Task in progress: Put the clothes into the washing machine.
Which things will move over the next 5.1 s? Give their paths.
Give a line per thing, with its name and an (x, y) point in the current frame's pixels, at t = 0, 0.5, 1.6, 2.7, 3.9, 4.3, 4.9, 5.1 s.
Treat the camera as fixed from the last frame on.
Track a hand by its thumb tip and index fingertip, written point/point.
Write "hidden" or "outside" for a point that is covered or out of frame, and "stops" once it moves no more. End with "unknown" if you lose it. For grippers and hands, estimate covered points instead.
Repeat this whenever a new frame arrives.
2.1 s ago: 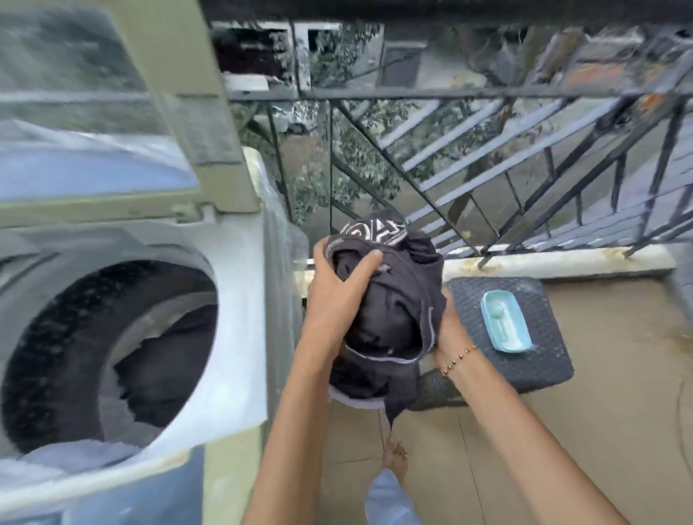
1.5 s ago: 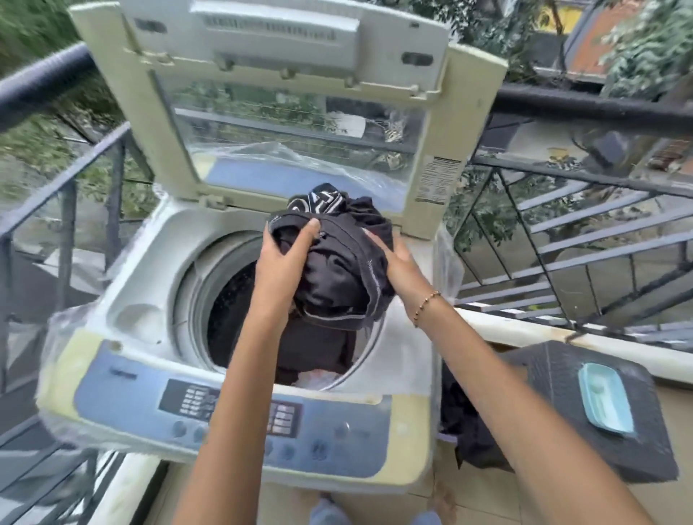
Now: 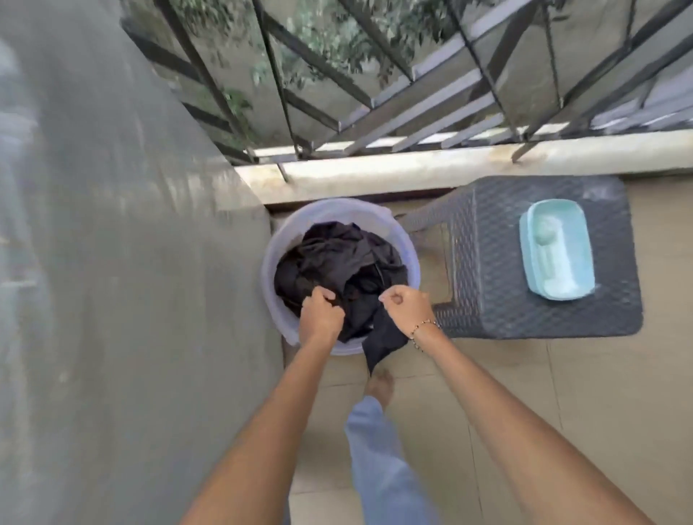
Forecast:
plain dark grey cloth: (342, 274) (346, 275) (358, 291) (360, 303) (324, 286) (344, 261) (342, 268) (357, 233)
left hand: (330, 308)/(332, 300) (330, 273)/(330, 283) (315, 275)/(329, 286) (311, 250)/(326, 257) unknown
right hand: (388, 297)/(380, 304) (363, 309)/(385, 272) (389, 267)/(405, 278) (377, 277)/(370, 275) (349, 258)/(333, 263) (364, 259)/(358, 252) (376, 285)/(353, 281) (395, 287)/(371, 280)

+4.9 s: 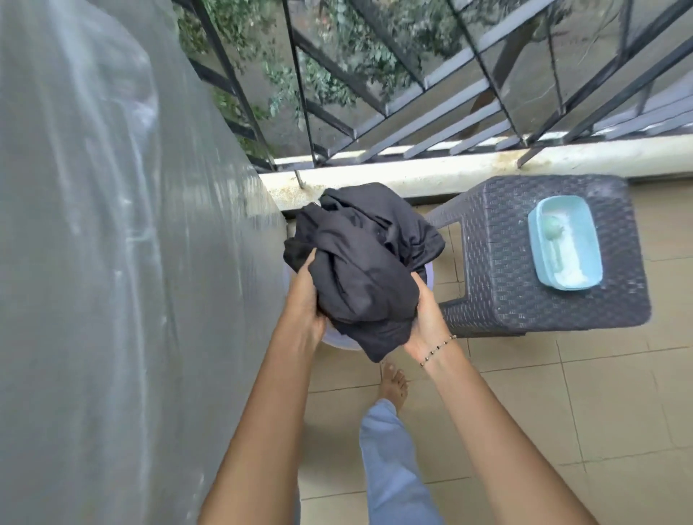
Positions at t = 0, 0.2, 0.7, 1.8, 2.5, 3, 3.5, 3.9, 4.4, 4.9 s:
plain dark grey cloth: (363, 263) (378, 227) (277, 79) (12, 328) (12, 328) hidden hidden hidden hidden hidden
blue curtain with metal eyelets: (337, 325) (337, 325) (337, 325) (337, 325) (337, 325) (337, 325) (347, 266) (360, 261) (395, 253) (355, 228)
left hand: (326, 244)/(341, 248) (330, 198)/(326, 203) unknown
right hand: (398, 271)/(375, 270) (419, 265)/(397, 261) unknown

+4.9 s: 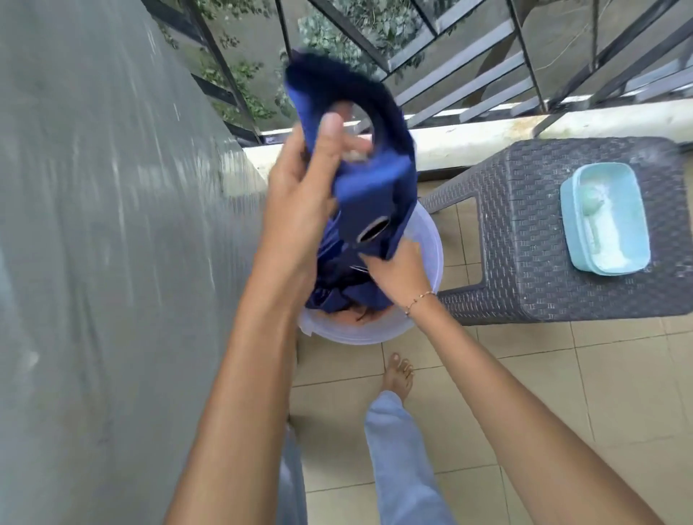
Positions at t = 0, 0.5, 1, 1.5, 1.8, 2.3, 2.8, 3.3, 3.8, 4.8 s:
blue curtain with metal eyelets: (361, 195) (366, 238) (346, 262) (389, 255) (380, 284) (362, 293) (372, 298) (365, 310) (380, 320) (362, 292)
left hand: (344, 117)/(357, 128) (359, 273)/(332, 258) (303, 257)/(321, 244) (321, 282)/(341, 298) (328, 285)/(340, 280) (362, 285)/(365, 295) (323, 249)/(306, 265) (344, 255)/(359, 274) (340, 280)/(351, 281) (308, 308)/(313, 305)
right hand: (358, 248)/(367, 260) (392, 197)/(396, 180) (337, 327)/(358, 266) (428, 282)/(427, 269) (438, 300)/(425, 294) (367, 261)/(356, 267) (390, 279)/(394, 282) (363, 314)/(359, 285) (397, 314)/(378, 308) (387, 277)/(386, 277)

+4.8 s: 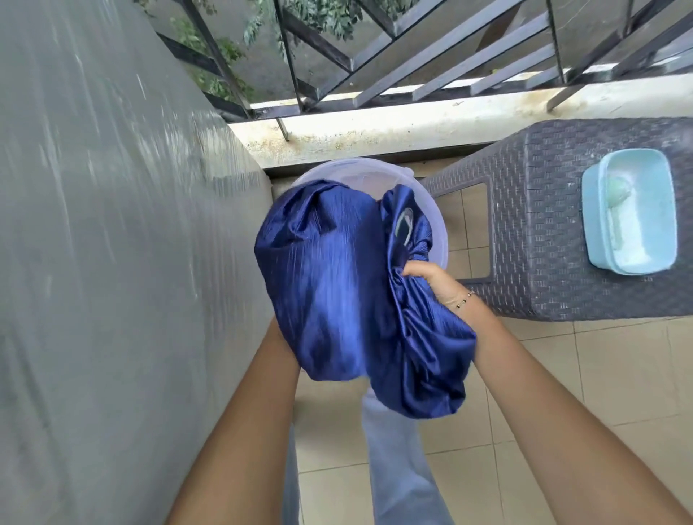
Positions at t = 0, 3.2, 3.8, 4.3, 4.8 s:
blue curtain with metal eyelets: (363, 294) outside outside outside hidden

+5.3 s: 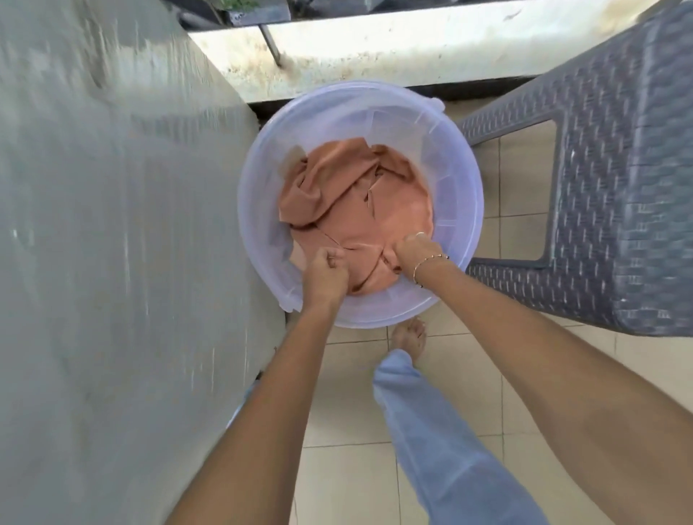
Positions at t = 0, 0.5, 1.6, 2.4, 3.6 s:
peach-colored cloth: (355, 214) (344, 206) (347, 193) (354, 186) (380, 201)
left hand: (337, 265)/(345, 255) (335, 209)/(348, 205) (318, 122)/(340, 114) (385, 254)/(336, 214) (336, 312)/(278, 221)
right hand: (403, 250)/(398, 246) (351, 219)/(365, 194) (360, 266)/(358, 247) (387, 208)/(354, 208) (463, 216)/(470, 214)

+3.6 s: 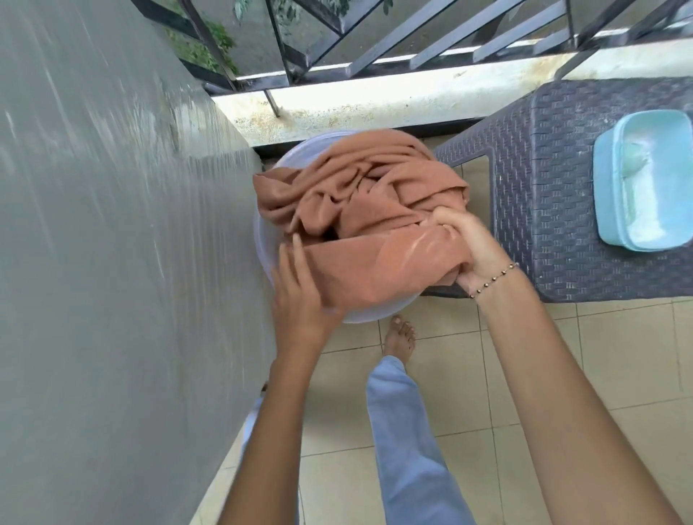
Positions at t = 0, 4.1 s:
peach-colored cloth: (366, 217) (371, 259)
left hand: (338, 304)/(292, 236) (307, 177)/(334, 187)
right hand: (422, 223)/(426, 221) (398, 263)/(392, 257)

